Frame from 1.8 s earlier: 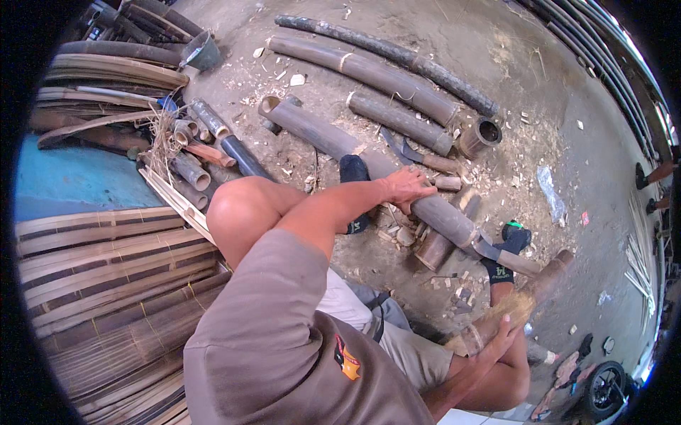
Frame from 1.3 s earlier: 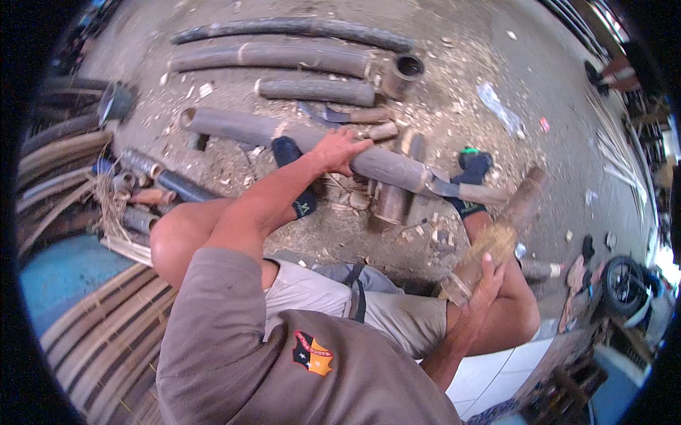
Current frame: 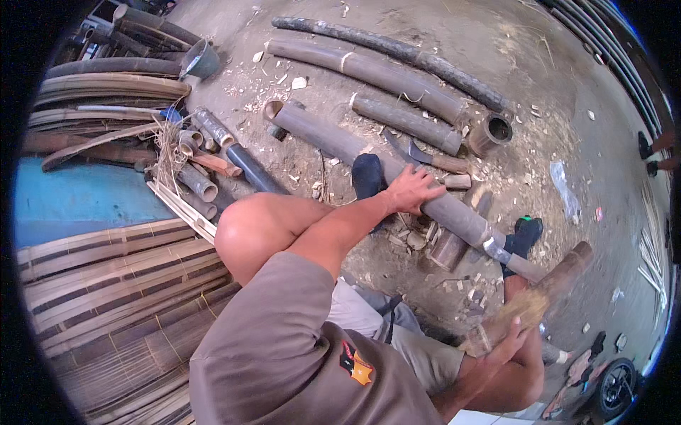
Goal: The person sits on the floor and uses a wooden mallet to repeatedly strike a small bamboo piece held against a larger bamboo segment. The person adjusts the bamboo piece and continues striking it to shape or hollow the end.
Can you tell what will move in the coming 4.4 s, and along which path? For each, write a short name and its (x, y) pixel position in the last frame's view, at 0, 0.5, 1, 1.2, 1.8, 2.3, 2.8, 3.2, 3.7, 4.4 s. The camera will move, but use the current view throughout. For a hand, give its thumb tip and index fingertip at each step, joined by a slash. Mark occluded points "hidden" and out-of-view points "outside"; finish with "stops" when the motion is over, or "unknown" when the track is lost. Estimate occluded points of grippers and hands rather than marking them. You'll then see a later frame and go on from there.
bamboo mallet with frayed middle: (530, 303) (532, 302) (534, 299) (536, 304) (536, 302) (490, 343) (542, 282) (533, 287) (530, 280) (500, 286)
chisel with pale wooden handle: (515, 262) (515, 262) (515, 262) (515, 262) (515, 259) (516, 259) (497, 93) (489, 95) (466, 161) (450, 188)
long bamboo pole with carved notch: (383, 168) (382, 160) (390, 166) (409, 180) stops
left hand: (417, 215)/(443, 189) (416, 210)/(444, 185) (436, 217)/(448, 179) (480, 257)/(499, 224) (511, 279)/(515, 259) (515, 277)/(516, 259) (505, 94)/(488, 83) (496, 94)/(483, 87) (470, 152)/(465, 158) (458, 183)/(453, 182)
right hand: (505, 335)/(523, 329) (505, 332)/(521, 324) (515, 323)/(532, 317) (519, 324)/(533, 312) (512, 320)/(532, 316) (471, 360)/(478, 353) (513, 306)/(538, 297) (510, 308)/(529, 298) (488, 302)/(518, 293) (462, 316)/(502, 298)

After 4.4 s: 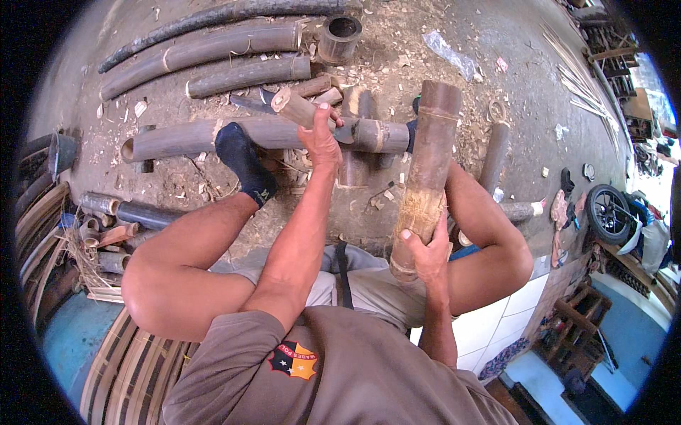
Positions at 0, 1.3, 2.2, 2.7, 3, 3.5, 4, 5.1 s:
bamboo mallet with frayed middle: (428, 183) (265, 80) (268, 70) (337, 65) (433, 52) (464, 59) (517, 169) (499, 206)
chisel with pale wooden handle: (312, 117) (319, 126) (328, 121) (329, 122) (318, 120) (356, 66) (296, 3) (438, 152)
left hand: (324, 105)/(320, 107) (338, 113)/(331, 104) (333, 112)/(332, 111) (338, 113)/(333, 115) (327, 106)/(332, 107) (376, 64)/(368, 72) outside (443, 166)/(441, 147)
right hand: (405, 233)/(438, 193) (322, 111)/(276, 61) (333, 93)/(268, 49) (406, 124)/(368, 48) (472, 140)/(479, 58) (476, 117)/(488, 61) (498, 225)/(507, 203) (455, 252)/(471, 231)

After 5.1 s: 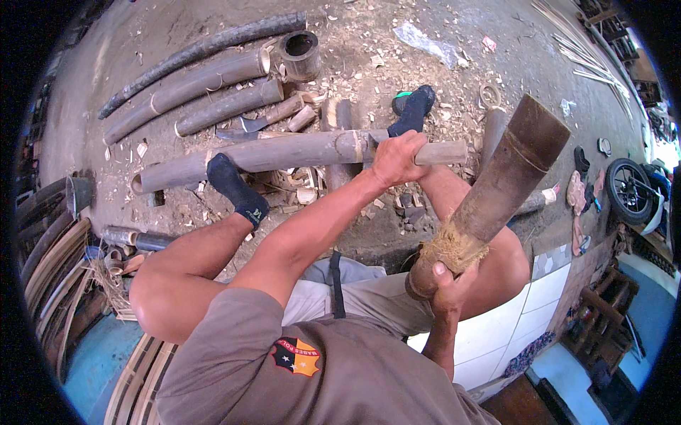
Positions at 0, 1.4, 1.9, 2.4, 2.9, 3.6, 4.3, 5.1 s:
bamboo mallet with frayed middle: (486, 207) (587, 231) (567, 251) (446, 206) (494, 202) (500, 220) (520, 221) (466, 209)
chisel with pale wooden handle: (417, 154) (408, 148) (414, 148) (402, 149) (381, 145) (409, 150) (400, 145) (405, 141)
left hand: (427, 167)/(421, 148) (417, 159)/(412, 147) (420, 160)/(413, 147) (409, 155)/(404, 144) (390, 159)/(387, 142) (422, 165)/(414, 145) (415, 157)/(406, 141) (415, 150)/(406, 138)
right hand: (435, 264)/(459, 236) (565, 254)/(555, 232) (522, 233)/(523, 233) (467, 232)/(473, 220) (490, 233)/(484, 215) (470, 265)/(480, 234) (486, 262)/(486, 229) (494, 240)/(465, 221)

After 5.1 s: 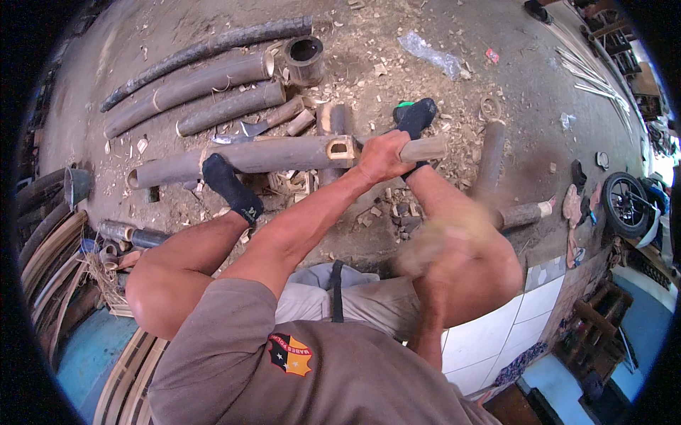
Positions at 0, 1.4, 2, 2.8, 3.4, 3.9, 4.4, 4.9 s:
bamboo mallet with frayed middle: (463, 221) (472, 212) (355, 110) (251, 70) (471, 67) (400, 130) (296, 110) (241, 149)
chisel with pale wooden handle: (404, 151) (315, 89) (286, 127) (290, 117) (264, 40) (272, 127) (287, 138) (311, 158)
left hand: (414, 160)/(406, 148) (336, 87)/(320, 78) (297, 114)/(295, 115) (305, 107)/(304, 114) (266, 23)/(263, 32) (281, 114)/(287, 119) (302, 130)/(300, 126) (304, 138)/(303, 135)
right hand: (489, 251)/(462, 232) (466, 231)/(469, 218) (347, 174)/(376, 105) (320, 120)/(289, 34) (461, 132)/(491, 86) (381, 198)/(425, 138) (311, 183)/(322, 89) (278, 160)/(232, 116)

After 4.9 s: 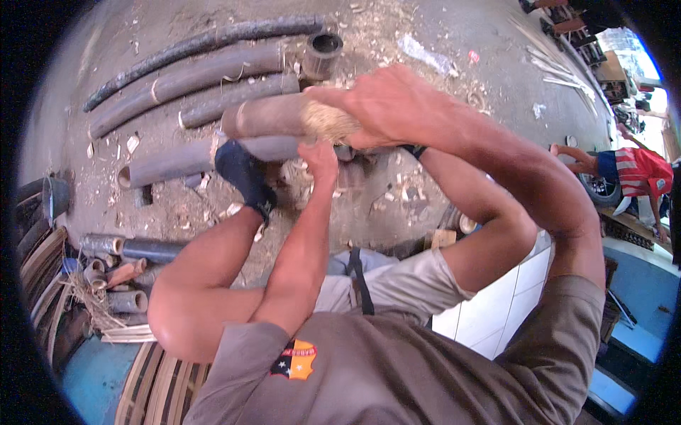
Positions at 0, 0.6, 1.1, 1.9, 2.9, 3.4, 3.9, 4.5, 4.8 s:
bamboo mallet with frayed middle: (309, 117) (453, 87) (501, 189) (524, 166) (467, 163) (333, 77) (369, 92) (451, 171) (446, 165)
chisel with pale wooden handle: (329, 148) (346, 147) (441, 142) (416, 145) (344, 97) (314, 134) (332, 122) (281, 106) (258, 119)
left hand: (323, 128)/(320, 126) (360, 135)/(348, 133) (441, 152)/(438, 131) (421, 155)/(415, 143) (364, 99)/(344, 92) (325, 125)/(324, 133) (350, 115)/(347, 121) (276, 115)/(273, 99) (305, 143)/(297, 110)
right hand: (347, 130)/(303, 83) (445, 139)/(470, 73) (497, 214)/(487, 202) (495, 194)/(494, 176) (464, 178)/(462, 167) (379, 132)/(360, 62) (413, 145)/(403, 80) (446, 200)/(452, 181) (440, 195)/(450, 171)

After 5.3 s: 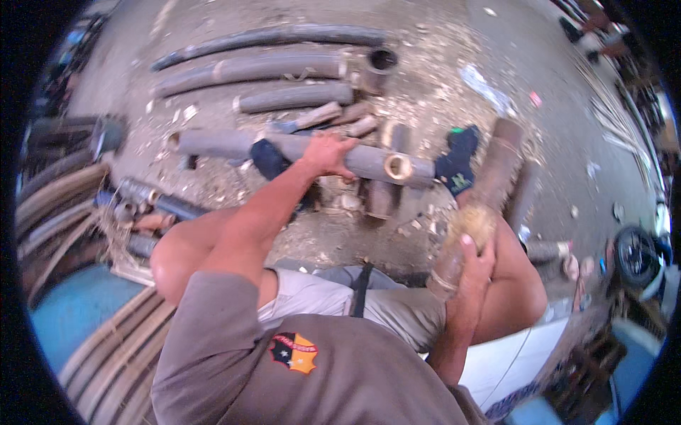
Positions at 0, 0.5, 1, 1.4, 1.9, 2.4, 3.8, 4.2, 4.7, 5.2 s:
bamboo mallet with frayed middle: (479, 210) (483, 207) (487, 213) (484, 210) (481, 206) (477, 203) (471, 203) stops
left hand: (350, 181)/(354, 142) (357, 184)/(359, 147) (351, 182)/(358, 143) (351, 183)/(355, 143) (358, 181)/(358, 144) (353, 126)/(346, 112) (332, 149)/(335, 139) (328, 148)/(333, 138) (333, 145)/(329, 133) (318, 127)/(308, 113)
right hand: (464, 238)/(483, 221) (474, 231)/(486, 218) (467, 240)/(483, 222) (463, 238)/(481, 220) (461, 235)/(482, 217) (459, 232)/(489, 213) (452, 232)/(482, 212) stops

